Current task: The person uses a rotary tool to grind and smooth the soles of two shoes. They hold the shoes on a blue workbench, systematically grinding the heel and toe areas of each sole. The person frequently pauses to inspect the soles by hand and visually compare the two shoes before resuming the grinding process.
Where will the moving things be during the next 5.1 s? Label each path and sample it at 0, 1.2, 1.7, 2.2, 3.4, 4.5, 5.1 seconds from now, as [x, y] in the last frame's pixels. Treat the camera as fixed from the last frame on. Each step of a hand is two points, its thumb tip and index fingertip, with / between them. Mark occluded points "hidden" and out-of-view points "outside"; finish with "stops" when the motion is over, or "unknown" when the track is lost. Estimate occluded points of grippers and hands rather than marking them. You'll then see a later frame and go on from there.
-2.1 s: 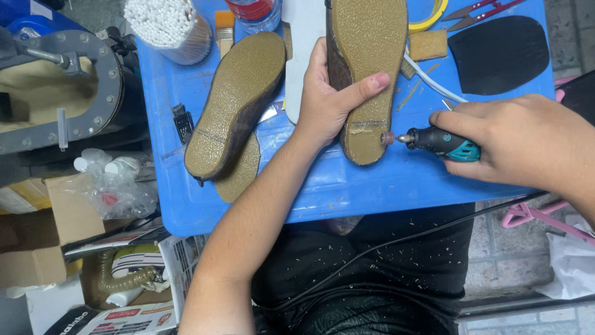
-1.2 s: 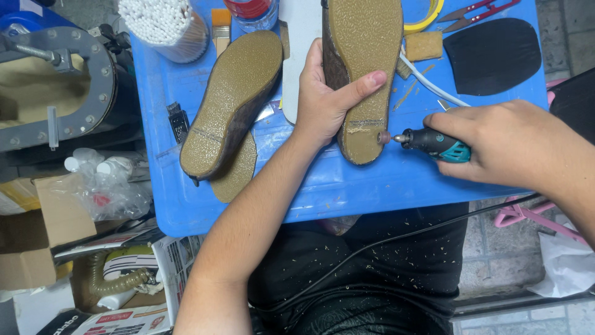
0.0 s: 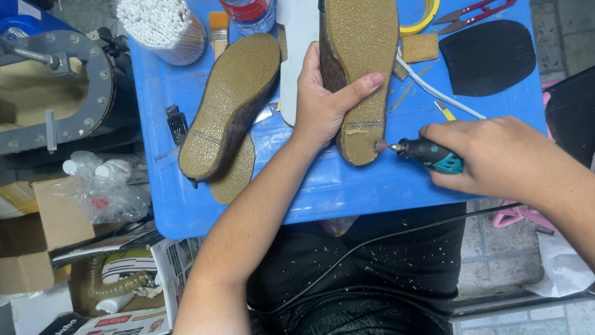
teal and black rotary tool: [464, 164] [458, 152] [454, 173] [459, 150] [456, 172] [465, 158] [455, 162]
right hand: [434, 178]/[427, 143] [428, 171]/[420, 134] [430, 187]/[414, 149] [435, 163]/[429, 134] [431, 184]/[420, 150] [439, 170]/[430, 136] [430, 174]/[422, 140]

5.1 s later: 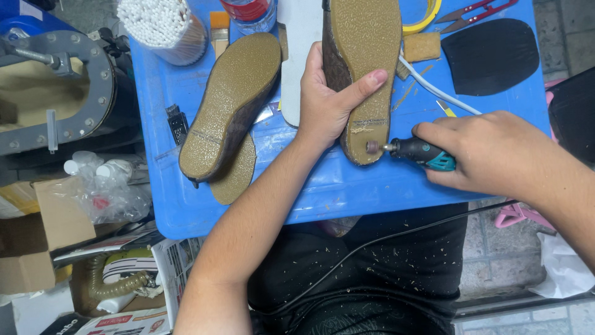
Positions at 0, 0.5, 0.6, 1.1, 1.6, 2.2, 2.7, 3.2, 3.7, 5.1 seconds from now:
brown flat shoe with tan sole: [363, 64] [364, 64] [362, 62] [372, 117] [353, 92] [353, 92] [334, 90] [281, 68] [334, 72] [372, 71]
teal and black rotary tool: [457, 162] [454, 178] [453, 186] [532, 131] [472, 81] [483, 95] [476, 132] [454, 139] [467, 140] [467, 140]
left hand: [379, 76]/[355, 47] [381, 76]/[355, 46] [379, 74]/[353, 44] [395, 128]/[366, 92] [424, 158]/[413, 122] [398, 162]/[390, 126] [338, 142]/[302, 98] [314, 137]/[262, 107] [348, 145]/[282, 110] [316, 147]/[321, 154]
right hand: [432, 175]/[424, 140] [430, 190]/[413, 151] [430, 199]/[414, 161] [516, 125]/[501, 108] [492, 39]/[459, 44] [473, 62]/[453, 52] [429, 136]/[449, 93] [412, 149]/[419, 106] [399, 129]/[419, 72] [412, 71]/[331, 67]

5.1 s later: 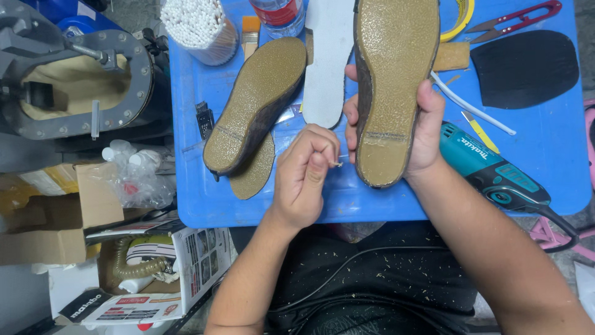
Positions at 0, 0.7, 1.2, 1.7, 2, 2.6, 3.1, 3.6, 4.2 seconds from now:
brown flat shoe with tan sole: [392, 79] [408, 81] [400, 81] [358, 111] [305, 111] [332, 135] [329, 125] [331, 123] [324, 131]
left hand: [327, 152]/[332, 160] [362, 164]/[360, 148] [362, 149]/[356, 136] [357, 121]/[361, 106] [282, 125]/[281, 101] [282, 157]/[316, 121] [310, 156]/[303, 94] [299, 146]/[302, 95] [292, 152]/[306, 123]
right hand: [432, 81]/[352, 73] [431, 107]/[366, 68] [431, 92]/[367, 68] [417, 94]/[340, 119] [409, 78]/[362, 95] [424, 123]/[407, 90] [441, 119]/[422, 50] [423, 147]/[442, 59] [405, 143]/[399, 90]

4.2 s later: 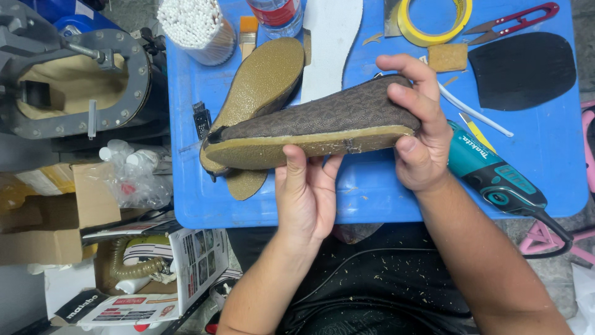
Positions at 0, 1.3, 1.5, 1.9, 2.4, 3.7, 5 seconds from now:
brown flat shoe with tan sole: [316, 128] [311, 151] [330, 158] [347, 171] [347, 171] [358, 155] [361, 160]
teal and black rotary tool: [470, 155] [470, 155] [454, 154] [508, 147] [466, 126] [524, 169] [520, 191]
left hand: [288, 150]/[302, 123] [307, 157]/[314, 143] [324, 162]/[330, 153] [329, 196]/[339, 190] [461, 218]/[426, 159] [378, 178]/[394, 123] [381, 179]/[393, 123]
right hand: [398, 141]/[391, 89] [430, 147]/[442, 107] [424, 165]/[443, 114] [469, 133]/[471, 115] [475, 74]/[452, 81] [481, 184]/[490, 132] [478, 206]/[484, 155]

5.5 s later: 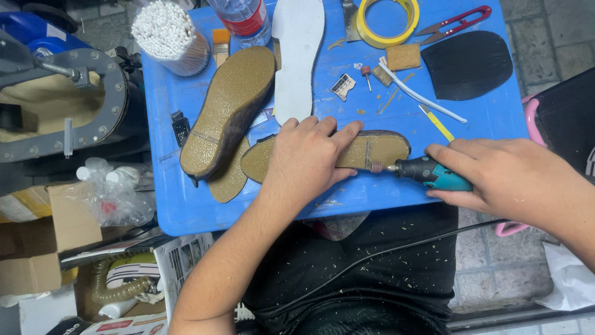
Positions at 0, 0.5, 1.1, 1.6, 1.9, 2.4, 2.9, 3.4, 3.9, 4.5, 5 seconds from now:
teal and black rotary tool: [465, 179] [480, 175] [428, 184] [425, 187] [425, 190] [426, 190] [427, 190] [425, 190] [424, 191] [505, 164] [498, 164]
left hand: [352, 176]/[357, 123] [354, 170]/[344, 108] [360, 158]/[328, 104] [363, 161]/[330, 107] [363, 161]/[330, 106] [362, 162]/[329, 106] [362, 162]/[329, 107] [362, 161]/[329, 107] [361, 163]/[328, 106] [329, 165]/[370, 144] [345, 166]/[285, 133]
right hand: [435, 196]/[436, 150] [444, 193]/[457, 144] [392, 186]/[406, 139] [391, 190]/[405, 144] [391, 192]/[405, 146] [392, 193]/[406, 146] [391, 193]/[408, 147] [392, 195]/[404, 149] [389, 196]/[402, 149] [458, 182]/[463, 125] [456, 187]/[461, 136]

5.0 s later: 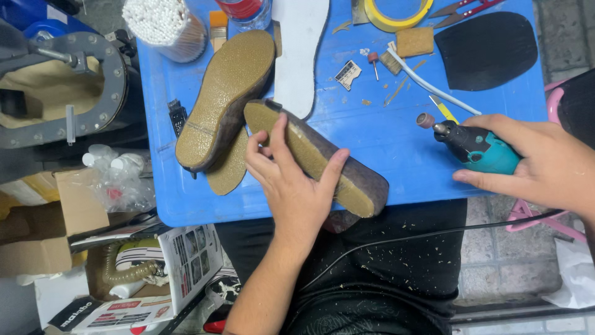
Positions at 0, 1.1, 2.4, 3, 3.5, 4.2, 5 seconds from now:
brown flat shoe with tan sole: [318, 160] [332, 74] [340, 76] stops
teal and black rotary tool: [507, 158] [495, 154] [458, 145] [459, 150] [459, 156] [454, 169] [462, 153]
left hand: [344, 160]/[281, 126] [347, 60]/[335, 38] [358, 61]/[334, 40] stops
right hand: [461, 182]/[468, 128] [461, 171]/[459, 129] [440, 161]/[431, 117] [438, 166]/[429, 123] [438, 172]/[428, 131] [431, 186]/[419, 143] [439, 169]/[433, 129]

